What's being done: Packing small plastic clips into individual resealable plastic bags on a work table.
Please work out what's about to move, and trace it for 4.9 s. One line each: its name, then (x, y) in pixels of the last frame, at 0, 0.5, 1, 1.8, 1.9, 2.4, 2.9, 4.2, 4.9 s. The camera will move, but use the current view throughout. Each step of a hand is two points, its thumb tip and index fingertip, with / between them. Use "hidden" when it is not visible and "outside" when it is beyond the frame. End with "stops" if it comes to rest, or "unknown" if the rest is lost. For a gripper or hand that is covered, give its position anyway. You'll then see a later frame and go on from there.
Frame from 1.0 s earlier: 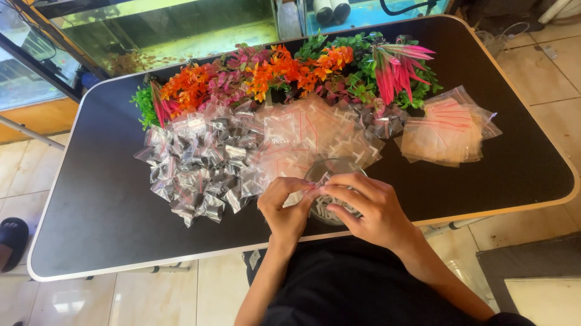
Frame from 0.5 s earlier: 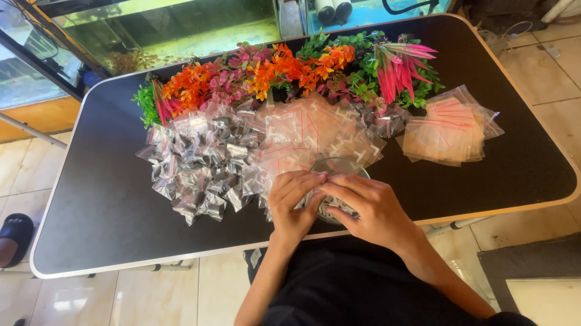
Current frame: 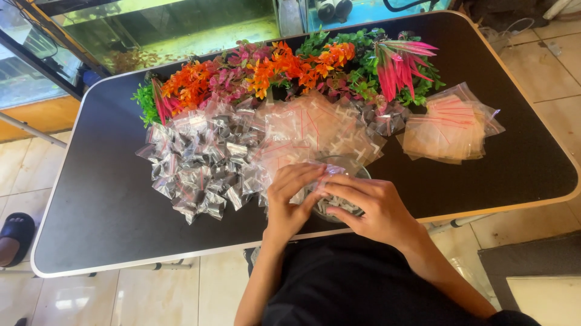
small clear resealable plastic bag: (327, 177) (330, 182) (327, 178) (331, 173) (332, 174) (330, 182) (318, 172) stops
left hand: (331, 191)/(326, 169) (342, 202)/(335, 173) (334, 203)/(323, 163) (308, 180)/(308, 179) (305, 178)/(304, 179) (336, 210)/(331, 161) (331, 190)/(333, 153) (331, 181)/(328, 151) (332, 183)/(327, 150)
right hand: (325, 208)/(317, 187) (328, 210)/(336, 204) (323, 216)/(319, 188) (340, 212)/(333, 187) (341, 211)/(333, 190) (339, 215)/(338, 197) (329, 197)/(318, 177) (324, 198)/(317, 176) (325, 202)/(307, 167)

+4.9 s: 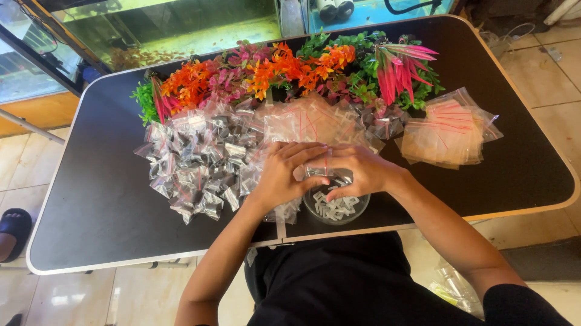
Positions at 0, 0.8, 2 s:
small clear resealable plastic bag: (315, 168) (309, 163) (301, 154)
left hand: (332, 183)/(328, 150) (329, 176)/(323, 146) (321, 170)/(309, 134)
right hand: (324, 202)/(307, 167) (331, 192)/(319, 165) (327, 213)/(325, 209)

